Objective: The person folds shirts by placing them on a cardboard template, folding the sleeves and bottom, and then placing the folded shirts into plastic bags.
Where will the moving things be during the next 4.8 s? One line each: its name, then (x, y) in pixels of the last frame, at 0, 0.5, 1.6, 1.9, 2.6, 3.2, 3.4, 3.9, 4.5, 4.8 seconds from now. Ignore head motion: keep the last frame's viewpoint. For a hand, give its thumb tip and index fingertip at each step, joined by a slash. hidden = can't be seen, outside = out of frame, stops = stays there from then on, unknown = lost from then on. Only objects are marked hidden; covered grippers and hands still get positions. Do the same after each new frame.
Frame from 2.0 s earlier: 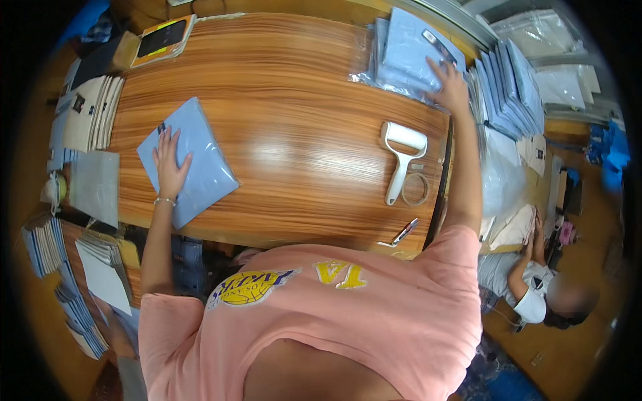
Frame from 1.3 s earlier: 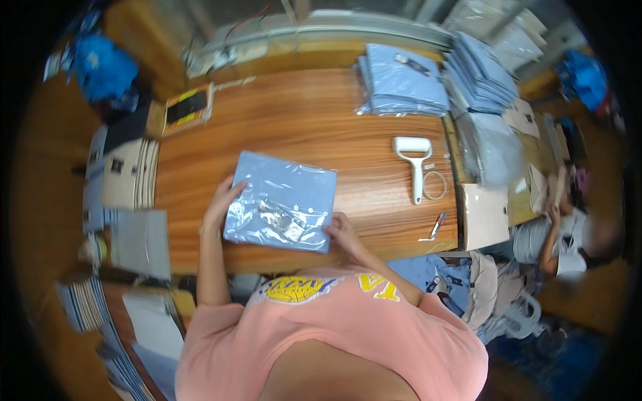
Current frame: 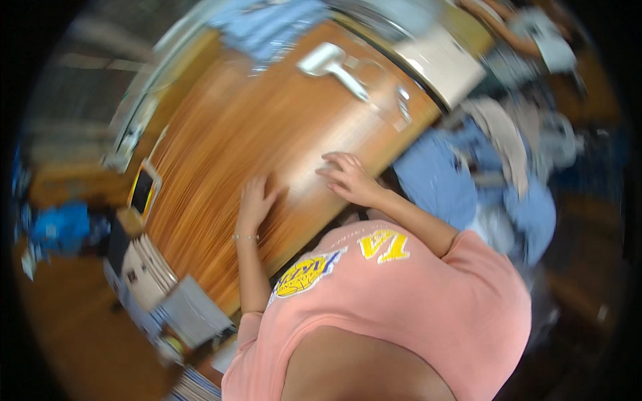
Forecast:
light blue long-sleeved shirt: (436, 180) (436, 180) (455, 187) (460, 212) (489, 161) (479, 190) (481, 194) (407, 39) (219, 178) (226, 192)
left hand: (278, 192)/(265, 173) (428, 233)/(435, 214) (422, 174)/(431, 168) (425, 162)/(424, 161) (409, 168)/(412, 165) (422, 219)/(420, 206) (402, 209)/(403, 199) unknown
right hand: (333, 181)/(324, 167) (435, 218)/(435, 213) (467, 232)/(460, 220) (497, 251)/(499, 239) (481, 233)/(483, 230) (536, 194)/(534, 187) (563, 176)/(560, 162) unknown

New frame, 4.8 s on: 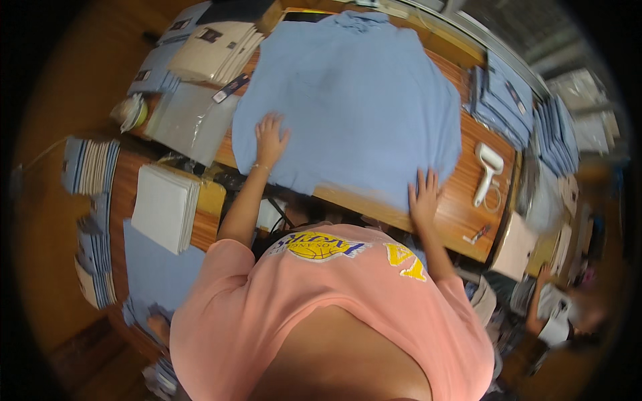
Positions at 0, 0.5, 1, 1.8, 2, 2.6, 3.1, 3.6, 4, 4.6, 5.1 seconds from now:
light blue long-sleeved shirt: (346, 110) (356, 104) (331, 106) (344, 91) (338, 87) (359, 96) (373, 89) (381, 115) (377, 104) (322, 108) (267, 108)
left hand: (289, 131)/(283, 115) (272, 147)/(266, 135) (273, 50)/(270, 51) (295, 112)/(296, 95) (292, 119)/(290, 100) (308, 53)/(310, 44) (299, 81)/(302, 68) (284, 116)/(285, 101) (286, 83)/(287, 70) (276, 101)/(272, 84) (192, 186)/(172, 193)
right hand: (411, 186)/(420, 170) (424, 163)/(434, 152) (438, 93)/(443, 86) (443, 103)/(454, 95) (442, 109)/(453, 99) (439, 90)/(446, 84) (430, 149)/(446, 142) (409, 238)/(412, 226) (440, 162)/(450, 155) (433, 160)/(450, 148) (356, 134)/(359, 114)

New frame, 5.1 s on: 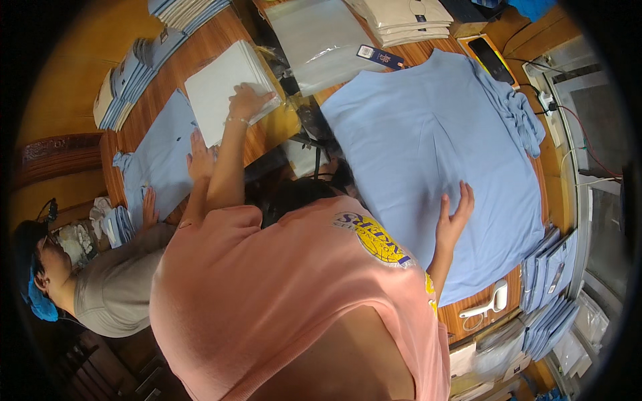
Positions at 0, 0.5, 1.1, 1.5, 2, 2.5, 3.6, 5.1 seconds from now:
light blue long-sleeved shirt: (436, 165) (436, 165) (454, 168) (449, 167) stops
tan cardboard sheet: (229, 92) (383, 146) (443, 147) (441, 145) (441, 144) (433, 164) (423, 108) (423, 108)
left hand: (271, 95)/(247, 85) (343, 111)/(360, 111) (429, 74)/(436, 66) (436, 65)/(437, 57) (435, 66)/(444, 57) (389, 94)/(401, 88) (385, 120)/(402, 106) (387, 122)/(400, 107)
right hand: (446, 195)/(462, 183) (435, 157)/(460, 130) (464, 196)/(467, 189) (457, 193)/(461, 192) (463, 189)/(476, 182) (441, 134)/(437, 124) (438, 155)/(444, 154) (438, 154)/(452, 148)

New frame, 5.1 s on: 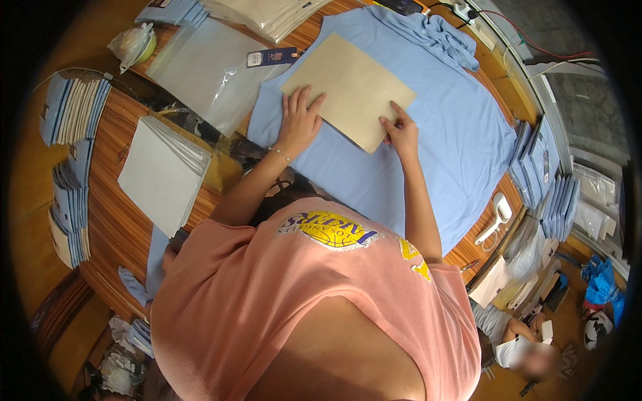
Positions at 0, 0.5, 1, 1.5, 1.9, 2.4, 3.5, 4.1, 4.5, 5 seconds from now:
light blue long-sleeved shirt: (401, 130) (401, 130) (401, 130) (401, 130) (395, 134) (423, 161) (449, 146) (434, 129) (439, 134) (406, 127)
tan cardboard sheet: (348, 91) (347, 90) (347, 90) (316, 73) stops
left hand: (318, 115)/(323, 95) (318, 116)/(322, 94) (317, 116)/(317, 95) (287, 176)/(285, 184) (315, 155)/(320, 158) (277, 127)/(279, 119) (390, 95)/(393, 93) (399, 93)/(402, 89) (402, 100)/(405, 94) (375, 95)/(376, 79)
right hand: (382, 119)/(392, 104) (381, 119)/(391, 104) (381, 120)/(391, 105) (405, 248)/(406, 252) (415, 255)/(417, 251) (449, 260)/(456, 251) (478, 196)/(481, 189) (484, 193)/(485, 186) (459, 183)/(475, 181) (458, 139)/(465, 129)

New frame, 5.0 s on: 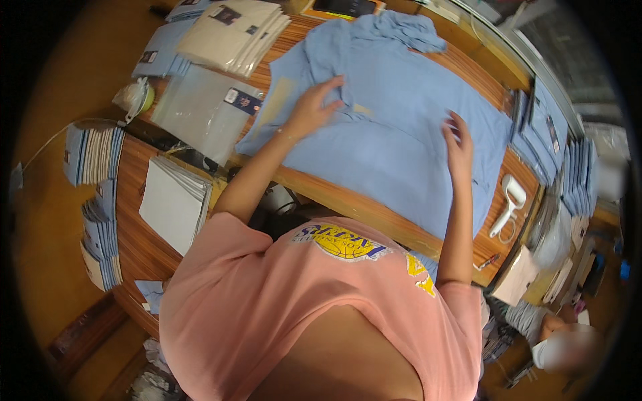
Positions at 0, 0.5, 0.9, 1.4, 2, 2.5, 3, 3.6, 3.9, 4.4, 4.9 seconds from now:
light blue long-sleeved shirt: (381, 125) (375, 118) (380, 122) (378, 128) (391, 145) (391, 142) (393, 131) (393, 136) (392, 163) stops
left hand: (344, 101)/(342, 86) (306, 111)/(294, 96) (303, 103)/(295, 90) (306, 113)/(325, 126) (269, 121)/(278, 121) (248, 119)/(258, 124) (302, 47)/(300, 42) (337, 29)/(337, 22) (281, 126)/(285, 109) (349, 172)/(359, 167) (378, 159)/(390, 145)
right hand: (442, 126)/(450, 114) (375, 5)/(378, 7) (424, 5)/outside (479, 128)/(468, 114) (447, 204)/(451, 193) (443, 211)/(443, 203) (484, 152)/(486, 149) (522, 153)/(524, 146) (484, 237)/(490, 230) (474, 249)/(474, 241) (491, 185)/(502, 183)

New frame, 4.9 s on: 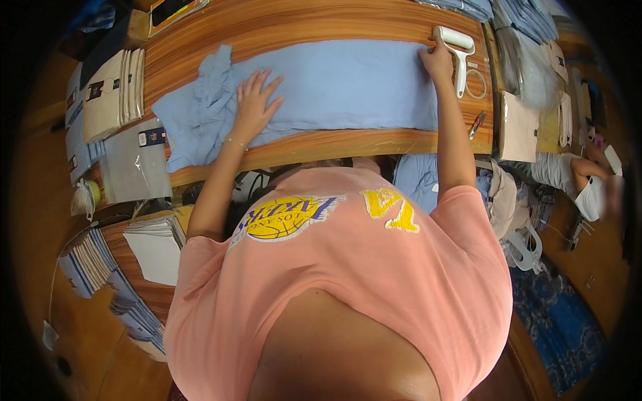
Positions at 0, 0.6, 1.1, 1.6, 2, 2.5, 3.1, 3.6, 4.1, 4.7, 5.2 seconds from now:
light blue long-sleeved shirt: (311, 88) (315, 91) (276, 98) (247, 114) (268, 104) (284, 97) (285, 97) (294, 96) (306, 94) stops
left hand: (282, 98)/(283, 78) (283, 107)/(283, 87) (190, 107)/(192, 100) (219, 99)/(223, 114) (200, 101)/(198, 101) (182, 90)/(178, 86) (170, 92)/(167, 91) (185, 86)/(174, 79) (340, 130)/(351, 106) (335, 127)/(334, 121) (364, 117)/(377, 100)
right hand: (425, 49)/(435, 41) (413, 109)/(416, 90) (257, 62)/(234, 61) (233, 212)/(222, 189) (359, 74)/(359, 63) (386, 64)/(382, 54) (387, 67)/(383, 58) (399, 82)/(395, 67) (428, 122)/(427, 117) (428, 110)/(428, 108) (429, 99)/(447, 94)

